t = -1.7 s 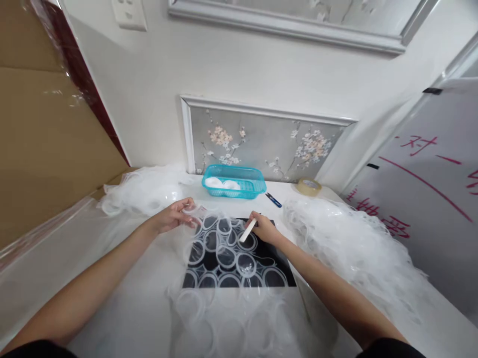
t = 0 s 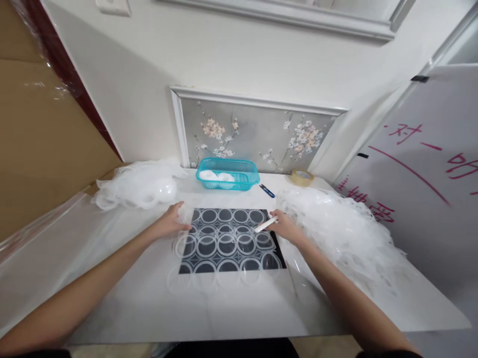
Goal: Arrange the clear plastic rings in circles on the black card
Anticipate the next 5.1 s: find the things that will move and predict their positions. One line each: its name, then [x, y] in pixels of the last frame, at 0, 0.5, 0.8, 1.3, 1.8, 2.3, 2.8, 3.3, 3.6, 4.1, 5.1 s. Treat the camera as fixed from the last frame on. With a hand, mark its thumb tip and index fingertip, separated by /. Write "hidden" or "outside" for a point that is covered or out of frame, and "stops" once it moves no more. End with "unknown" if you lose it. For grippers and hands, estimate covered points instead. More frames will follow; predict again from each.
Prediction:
clear plastic sheet of rings: [226, 247] [225, 245] [222, 240] [220, 233] [223, 235] [230, 225] [225, 225] [221, 223] [220, 222] [218, 221] [227, 223]
flat white stick tool: [265, 225] [253, 208] [259, 193] [253, 200] [269, 253] [272, 220] [228, 222] [216, 232] [216, 232] [247, 215] [238, 258]
left hand: [191, 228]/[186, 208] [204, 206]/[203, 201] [200, 194]/[202, 186] [196, 196]/[198, 186] [182, 243]/[182, 239] [193, 218]/[198, 209] [193, 264]/[196, 260] [194, 276]/[196, 267] [195, 275]/[195, 267] [196, 274]/[197, 266] [206, 298]/[213, 268]
right hand: [262, 227]/[271, 221] [258, 207]/[259, 202] [259, 192]/[261, 191] [254, 191]/[256, 192] [262, 237]/[268, 236] [273, 215]/[275, 212] [211, 218]/[209, 233] [196, 248]/[199, 253] [196, 246]/[197, 252] [223, 214]/[216, 214] [216, 252]/[215, 253]

